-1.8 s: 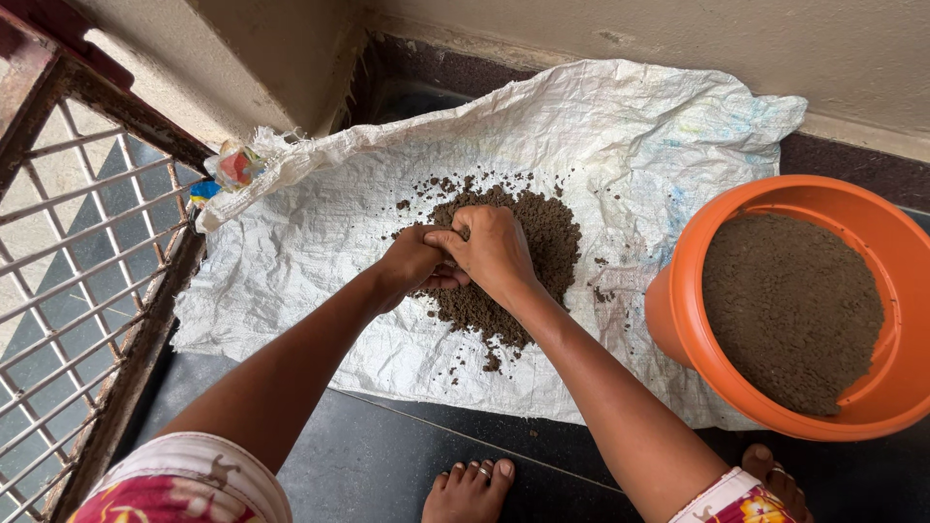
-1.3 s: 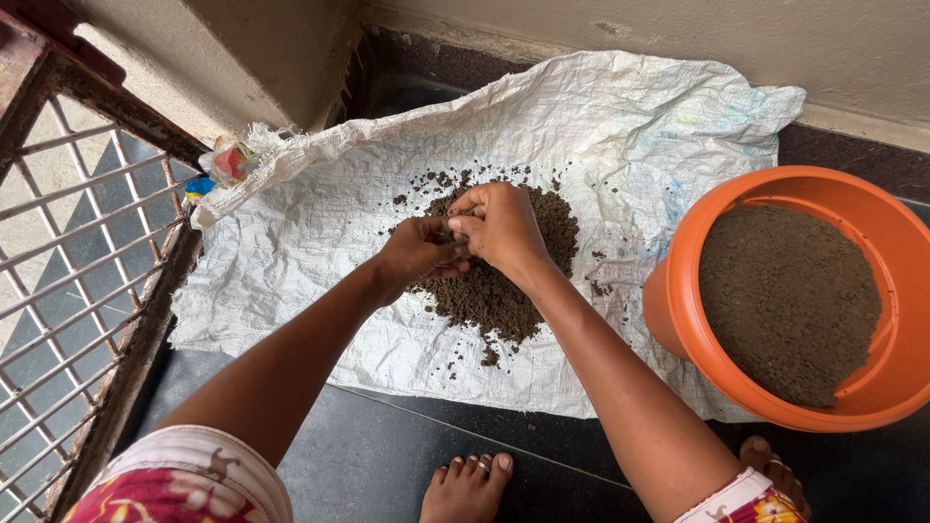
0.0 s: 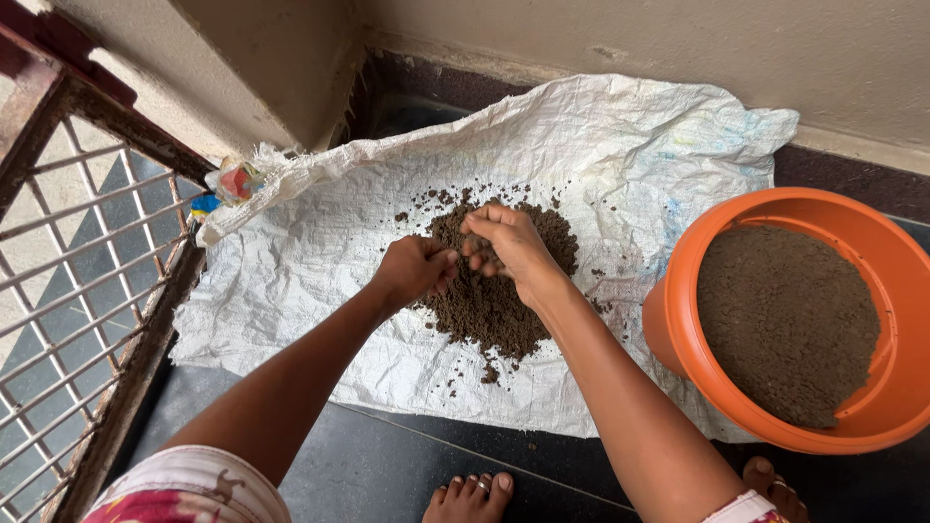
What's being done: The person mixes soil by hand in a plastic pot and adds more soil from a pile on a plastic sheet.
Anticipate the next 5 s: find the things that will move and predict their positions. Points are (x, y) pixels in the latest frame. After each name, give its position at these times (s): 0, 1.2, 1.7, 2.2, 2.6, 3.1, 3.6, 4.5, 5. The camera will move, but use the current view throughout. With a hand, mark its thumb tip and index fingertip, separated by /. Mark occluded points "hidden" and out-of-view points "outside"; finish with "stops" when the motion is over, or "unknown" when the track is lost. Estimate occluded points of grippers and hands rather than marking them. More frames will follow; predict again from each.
left hand: (453, 252)/(450, 273) (461, 264)/(465, 262) (441, 267)/(445, 263) (415, 290)/(428, 291) (416, 294)/(429, 291) (422, 293)/(436, 289) (392, 284)/(430, 248) (716, 320)/(697, 240) (692, 293)/(665, 230)
right hand: (469, 216)/(467, 239) (460, 231)/(446, 239) (494, 236)/(483, 196) (491, 302)/(491, 276) (473, 262)/(488, 269) (458, 242)/(472, 246) (582, 208)/(557, 185) (698, 278)/(738, 222) (701, 353)/(701, 318)

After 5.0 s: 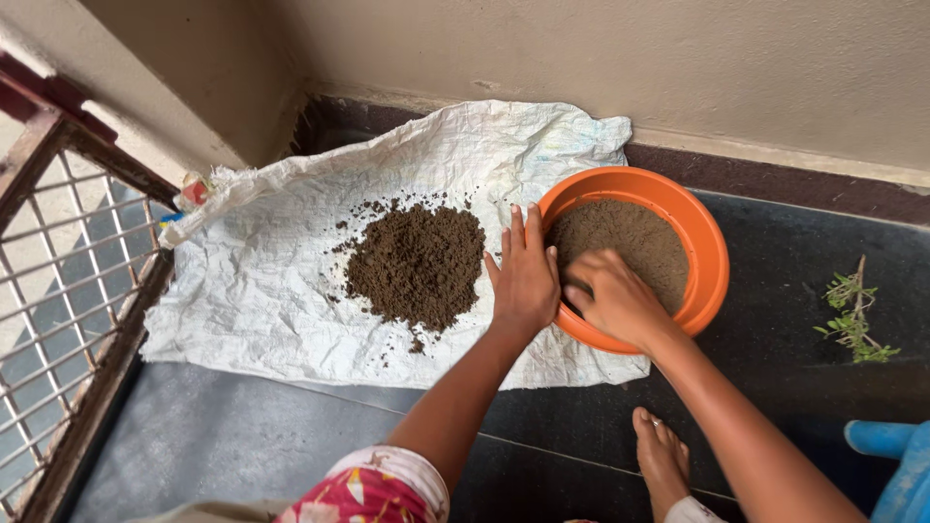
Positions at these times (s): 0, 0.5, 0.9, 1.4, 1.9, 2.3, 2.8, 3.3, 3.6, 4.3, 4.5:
handful of brown soil: hidden hidden hidden hidden hidden hidden hidden (651, 215) (549, 160) (422, 190) (427, 192)
left hand: (552, 247)/(530, 205) (554, 247)/(533, 207) (551, 246)/(532, 205) (545, 251)/(530, 205) (549, 248)/(533, 204) (548, 249)/(534, 204) (541, 253)/(528, 205) (517, 224)/(504, 196) (453, 181)/(464, 169) (396, 190)/(414, 188) (399, 209)/(419, 202)
right hand: (570, 295)/(572, 272) (563, 262)/(563, 236) (571, 299)/(574, 291) (590, 286)/(620, 256) (566, 246)/(576, 214) (561, 290)/(555, 279) (565, 287)/(580, 316) (661, 181)/(643, 191) (569, 114)/(545, 138) (399, 180)/(407, 169) (413, 189)/(418, 177)

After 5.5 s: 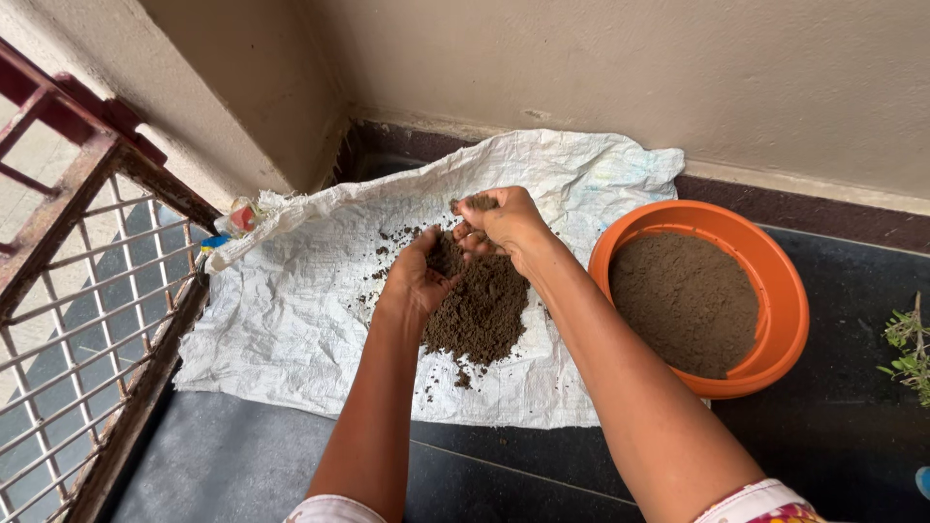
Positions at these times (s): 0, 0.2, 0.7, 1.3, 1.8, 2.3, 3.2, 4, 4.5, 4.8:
handful of brown soil: (456, 235) (442, 244) (445, 231) (444, 235) (445, 234) (429, 241) hidden hidden hidden hidden
left hand: (431, 236)/(445, 226) (400, 230)/(442, 222) (429, 236)/(437, 235) (435, 222)/(451, 218) (439, 228)/(449, 215) (421, 245)/(429, 223) (392, 212)/(435, 211) (416, 200)/(441, 221) (549, 245)/(533, 212) (640, 288)/(602, 241)
right hand: (463, 212)/(459, 215) (460, 191)/(466, 221) (464, 203)/(466, 209) (449, 249)/(433, 224) (468, 195)/(479, 207) (470, 210)/(473, 212) (450, 215)/(433, 205) (426, 229)/(421, 207) (677, 240)/(657, 227) (648, 267)/(686, 231)

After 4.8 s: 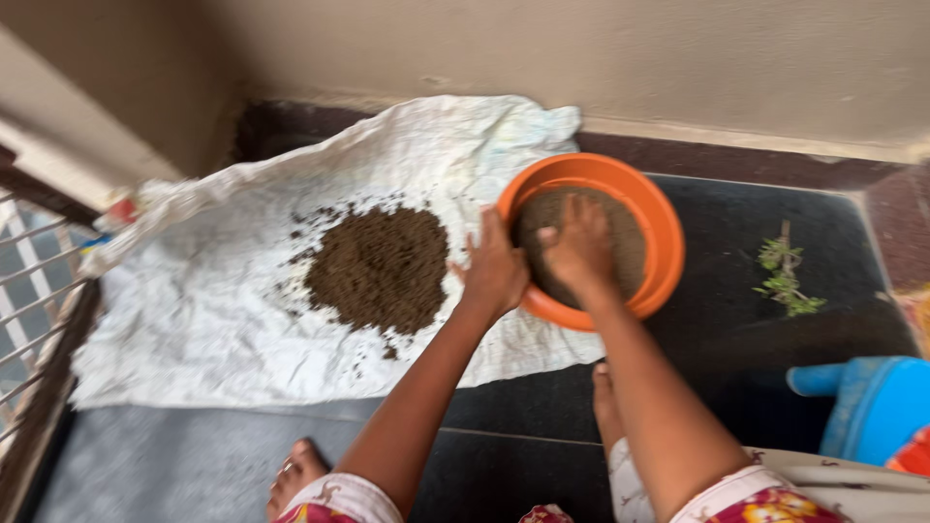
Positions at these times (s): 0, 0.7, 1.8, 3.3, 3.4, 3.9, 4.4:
handful of brown soil: hidden hidden hidden (574, 234) (570, 221) (397, 179) (337, 204)
left hand: (533, 247)/(496, 207) (503, 247)/(485, 197) (505, 234)/(484, 199) (495, 237)/(476, 198) (492, 240)/(470, 199) (363, 176)/(394, 173) (321, 200)/(338, 191)
right hand: (543, 227)/(572, 191) (525, 278)/(511, 251) (502, 238)/(516, 211) (583, 207)/(576, 214) (576, 197)/(569, 199) (381, 124)/(377, 148) (325, 190)/(328, 188)

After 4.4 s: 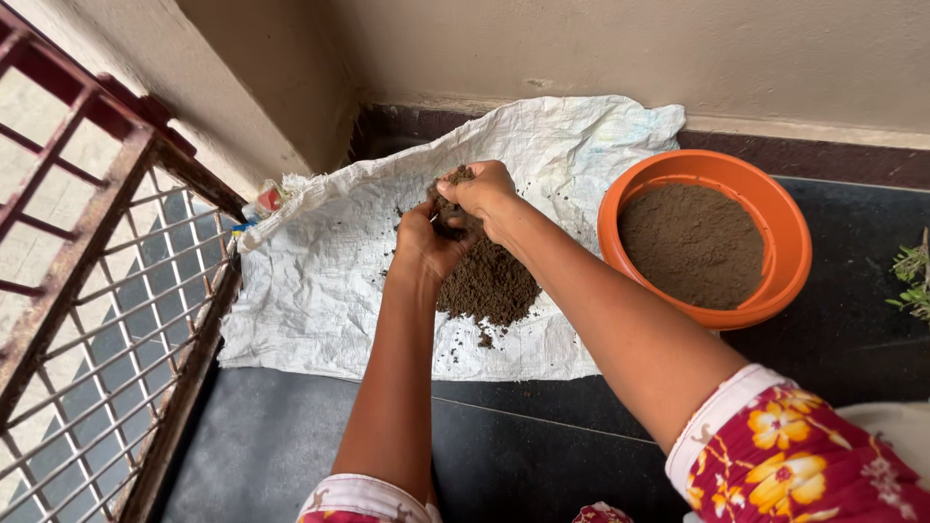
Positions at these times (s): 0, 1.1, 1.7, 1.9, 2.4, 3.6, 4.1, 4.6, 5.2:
handful of brown soil: (449, 200) (449, 212) (427, 214) (415, 214) (433, 221) hidden hidden hidden hidden
left hand: (434, 197)/(450, 188) (439, 218)/(448, 209) (420, 208)/(432, 209) (420, 218)/(423, 218) (408, 191)/(439, 205) (428, 226)/(404, 198) (595, 216)/(585, 192) (584, 227)/(580, 198) (593, 227)/(584, 199)
right hand: (442, 187)/(444, 185) (438, 199)/(434, 191) (478, 183)/(466, 175) (478, 166)/(474, 168) (426, 208)/(416, 186) (662, 182)/(656, 174) (681, 230)/(695, 201) (650, 229)/(647, 217) (625, 241)/(631, 232)

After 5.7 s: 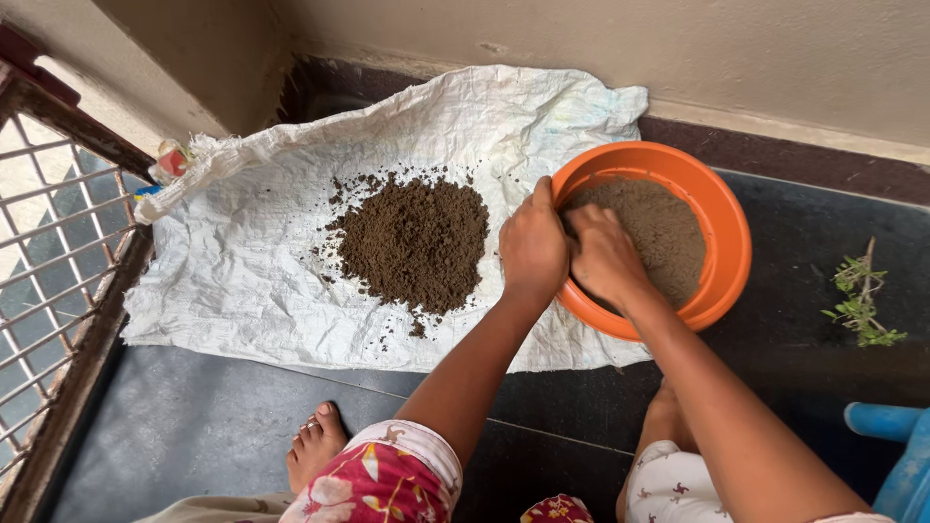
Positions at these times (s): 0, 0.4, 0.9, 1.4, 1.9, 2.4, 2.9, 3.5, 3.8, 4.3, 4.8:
handful of brown soil: hidden hidden hidden hidden hidden (604, 234) (567, 46) (350, 100) (361, 105) (355, 101) (355, 94)
left hand: (550, 219)/(541, 179) (548, 214)/(542, 181) (546, 215)/(543, 179) (549, 207)/(547, 175) (546, 210)/(546, 179) (537, 196)/(524, 180) (384, 51)/(374, 69) (266, 36)/(353, 77) (330, 69)/(380, 97) (334, 66)/(368, 87) (341, 101)/(355, 96)
right hand: (571, 238)/(573, 215) (580, 240)/(580, 217) (585, 258)/(582, 256) (569, 248)/(565, 247) (565, 247)/(569, 268) (602, 206)/(593, 226) (586, 5)/(561, 34) (336, 39)/(322, 80) (349, 101)/(331, 79) (364, 98)/(355, 74) (357, 72)/(367, 69)

